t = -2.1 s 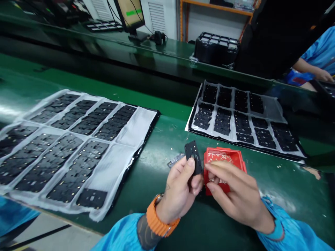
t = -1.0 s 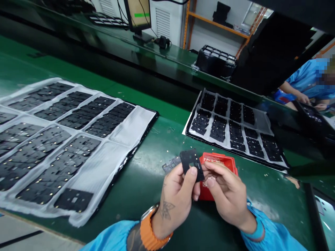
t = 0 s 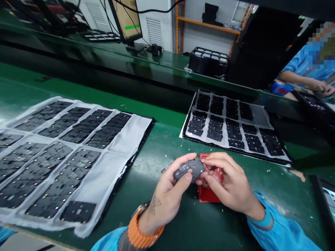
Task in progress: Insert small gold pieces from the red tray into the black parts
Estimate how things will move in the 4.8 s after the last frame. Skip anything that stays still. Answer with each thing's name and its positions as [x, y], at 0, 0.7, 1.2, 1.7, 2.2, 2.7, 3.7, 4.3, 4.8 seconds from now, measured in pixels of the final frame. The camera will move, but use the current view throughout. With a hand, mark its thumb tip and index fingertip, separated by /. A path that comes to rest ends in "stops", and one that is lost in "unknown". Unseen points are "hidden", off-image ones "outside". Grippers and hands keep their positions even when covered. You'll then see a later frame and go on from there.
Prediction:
flat black plastic part: [189, 171] [193, 173] [191, 171] [191, 173] [196, 178] [197, 175] [196, 173] [199, 175] [196, 173]
left hand: [192, 171]/[194, 155] [197, 174]/[199, 161] [195, 170]/[196, 159] [194, 174]/[196, 163] [201, 177]/[197, 177] [195, 171]/[194, 169] [193, 168]/[196, 168] [196, 178]/[202, 167] [197, 178]/[203, 169]
right hand: [208, 173]/[203, 165] [202, 173]/[203, 177] [204, 171]/[197, 173] [202, 175]/[197, 168] [204, 169]/[202, 174] [205, 173]/[198, 167] [205, 169]/[198, 165] [201, 182]/[188, 179] [199, 184]/[188, 179]

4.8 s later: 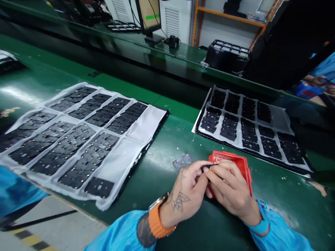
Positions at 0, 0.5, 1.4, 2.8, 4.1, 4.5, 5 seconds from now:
left hand: [210, 173]/[215, 165] [210, 176]/[217, 167] [211, 168]/[212, 162] [208, 163]/[210, 163] [209, 164]/[208, 164] [207, 163]/[210, 164] [209, 164]/[207, 157]
right hand: [213, 180]/[203, 173] [216, 182]/[203, 176] [248, 162]/[248, 166] [220, 166]/[216, 168] [217, 166]/[216, 164] stops

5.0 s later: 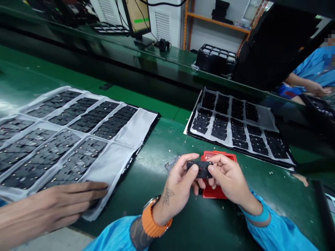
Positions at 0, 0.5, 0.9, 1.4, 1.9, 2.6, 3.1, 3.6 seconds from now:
flat black plastic part: [200, 169] [193, 172] [197, 169] [199, 170] [198, 166] [202, 174] [204, 172] [205, 180]
left hand: [199, 164]/[198, 158] [197, 169]/[192, 180] [199, 170]/[194, 181] [200, 171]/[194, 184] [198, 170]/[197, 179] [200, 175]/[196, 190] [201, 176]/[196, 189] [201, 183]/[197, 195]
right hand: [206, 165]/[207, 166] [208, 171]/[204, 173] [207, 179]/[210, 186] [208, 181]/[213, 187] [208, 174]/[208, 181] [208, 179]/[210, 184] [214, 168]/[211, 169] [219, 172]/[220, 175]

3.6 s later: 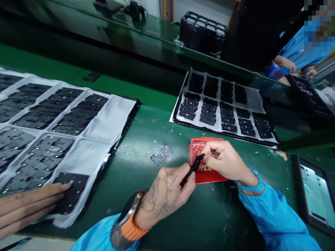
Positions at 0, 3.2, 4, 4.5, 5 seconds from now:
flat black plastic part: hidden hidden hidden [229, 118] [218, 123]
left hand: [188, 173]/[184, 185] [166, 159]/[157, 150] unknown

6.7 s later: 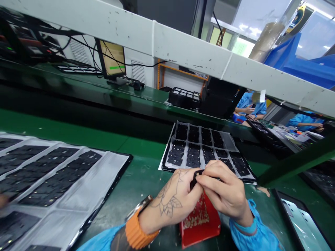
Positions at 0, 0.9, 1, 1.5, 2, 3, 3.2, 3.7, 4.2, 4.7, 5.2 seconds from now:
flat black plastic part: [197, 179] [195, 179] [195, 179] [196, 178] [195, 177] [200, 168] [201, 170] [205, 176] [206, 179] [206, 179] [206, 173]
left hand: [199, 181]/[204, 183] [203, 180]/[201, 191] [203, 179]/[201, 191] [202, 179]/[205, 186] [201, 177]/[200, 187] [204, 171]/[199, 180] [205, 174]/[201, 178] [208, 179]/[211, 176] [213, 183]/[203, 197] [212, 182]/[202, 195] [202, 170]/[203, 178]
right hand: [206, 179]/[194, 183] [207, 182]/[194, 181] [208, 182]/[194, 182] [210, 179]/[196, 178] [207, 181]/[195, 179] [219, 181]/[223, 189] [220, 183]/[225, 193] [215, 173]/[209, 171] [216, 170]/[216, 182] [216, 169]/[212, 178] [215, 164]/[210, 172]

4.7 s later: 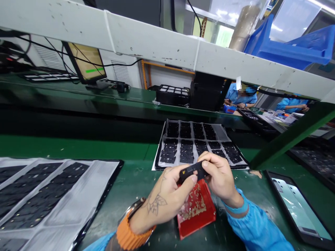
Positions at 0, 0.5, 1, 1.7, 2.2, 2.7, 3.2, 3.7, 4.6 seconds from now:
flat black plastic part: [193, 173] [193, 167] [192, 165] [188, 170] [189, 166] [195, 188] [196, 193] [198, 200] [197, 203]
left hand: [198, 174]/[191, 189] [189, 164]/[191, 172] [192, 162]/[191, 162] [179, 163]/[179, 177] [184, 162]/[189, 163] [200, 178]/[195, 188] [201, 183]/[193, 192] [201, 190]/[194, 197] [203, 191]/[193, 200]
right hand: [202, 161]/[199, 170] [200, 157]/[198, 165] [201, 157]/[198, 164] [194, 163]/[191, 169] [198, 168]/[194, 169] [197, 174]/[203, 182] [198, 181]/[201, 187] [199, 187]/[203, 194] [199, 188]/[205, 196]

